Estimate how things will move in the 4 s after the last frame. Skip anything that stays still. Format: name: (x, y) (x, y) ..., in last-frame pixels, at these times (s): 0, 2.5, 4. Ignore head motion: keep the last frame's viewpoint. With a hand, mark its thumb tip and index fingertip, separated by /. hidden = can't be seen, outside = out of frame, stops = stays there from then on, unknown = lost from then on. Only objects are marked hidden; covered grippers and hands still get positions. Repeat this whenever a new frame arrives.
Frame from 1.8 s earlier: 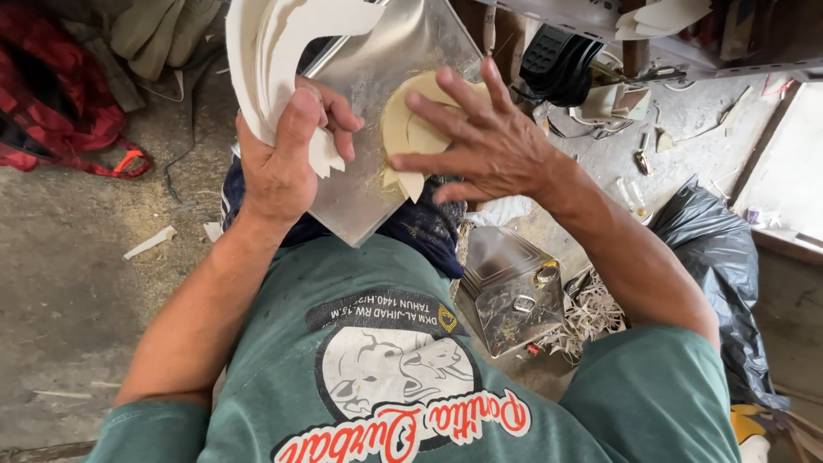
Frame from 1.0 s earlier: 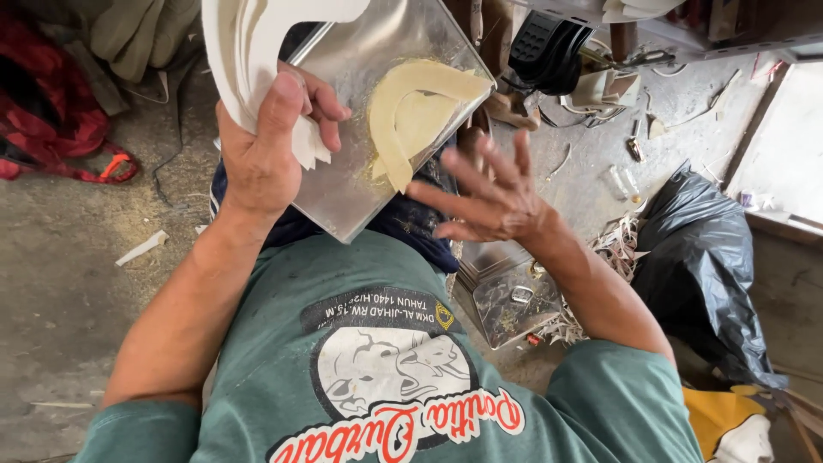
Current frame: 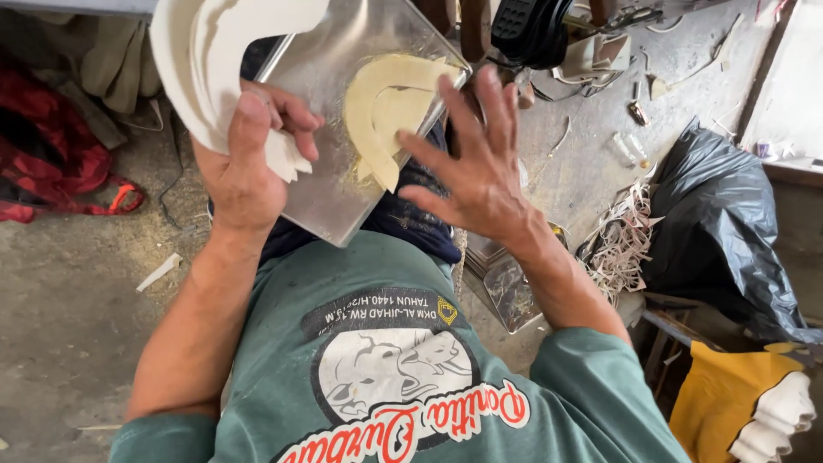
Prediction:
stack of white curved cutouts: (201, 64) (294, 54) (315, 58)
left hand: (255, 104)/(281, 122) (323, 113)/(343, 116) (342, 114)/(351, 119)
right hand: (395, 187)/(397, 123) outside (412, 132)/(449, 67)

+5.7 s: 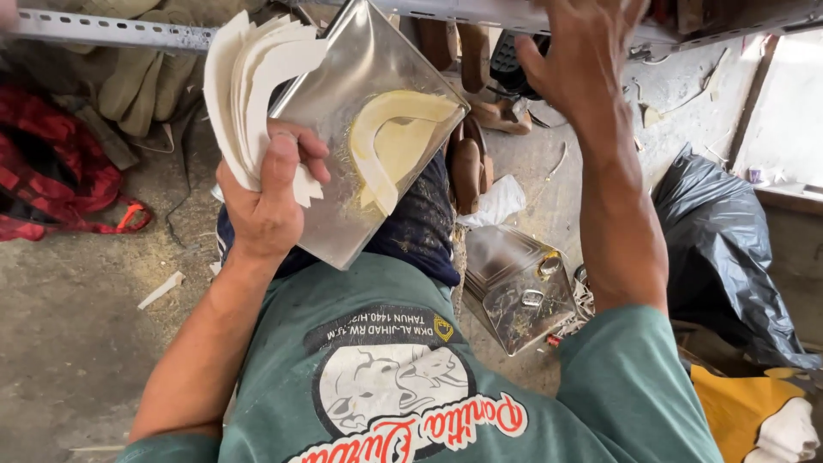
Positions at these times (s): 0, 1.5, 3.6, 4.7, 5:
stack of white curved cutouts: (244, 93) (244, 119) (248, 90) (245, 96) (234, 98)
left hand: (286, 138)/(317, 154) (290, 141)/(324, 153) (299, 142)/(318, 151) (293, 146)/(299, 165) (283, 152)/(303, 165)
right hand: (524, 37)/(534, 5) (423, 253)/(396, 214) outside outside outside

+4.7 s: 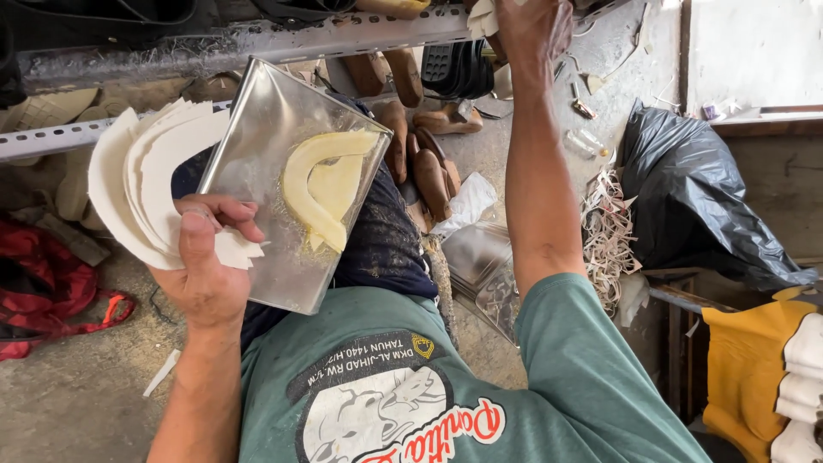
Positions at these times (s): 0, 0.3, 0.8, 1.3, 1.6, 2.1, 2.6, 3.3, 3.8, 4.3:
stack of white curved cutouts: (139, 180) (129, 185) (123, 188) (123, 186) (123, 189) (171, 177) (208, 169) (266, 170) (187, 174) (181, 176)
cream cutout with central bump: hidden hidden (514, 20) (339, 182) (330, 182) stops
left hand: (197, 215)/(219, 228) (189, 223)/(224, 227) (182, 223)/(218, 230) (176, 220)/(223, 221) (173, 224)/(223, 222) (210, 224)/(259, 222) (236, 221)/(271, 221) (284, 221)/(288, 229) (235, 220)/(263, 199) (225, 216)/(241, 200)
right hand: outside outside outside (357, 175)/(418, 114) (339, 180)/(392, 124) unknown

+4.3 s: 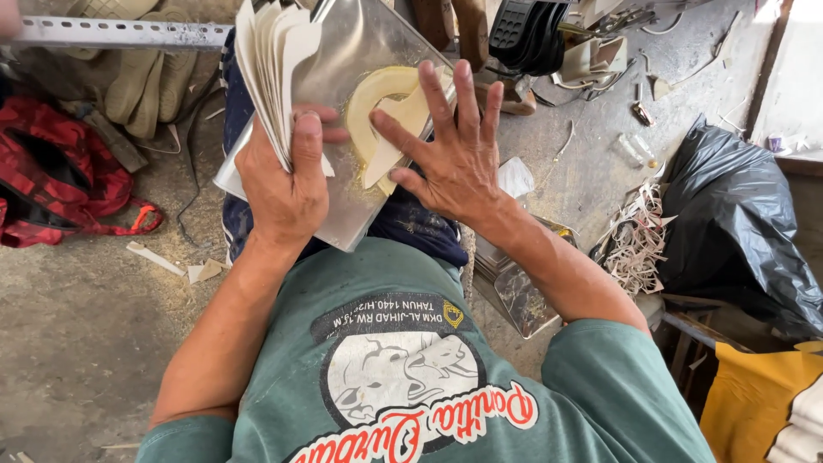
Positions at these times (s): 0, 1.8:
stack of white curved cutouts: (271, 71) (249, 66)
left hand: (307, 120)/(319, 113) (287, 114)/(322, 118)
right hand: (387, 181)/(374, 114) outside

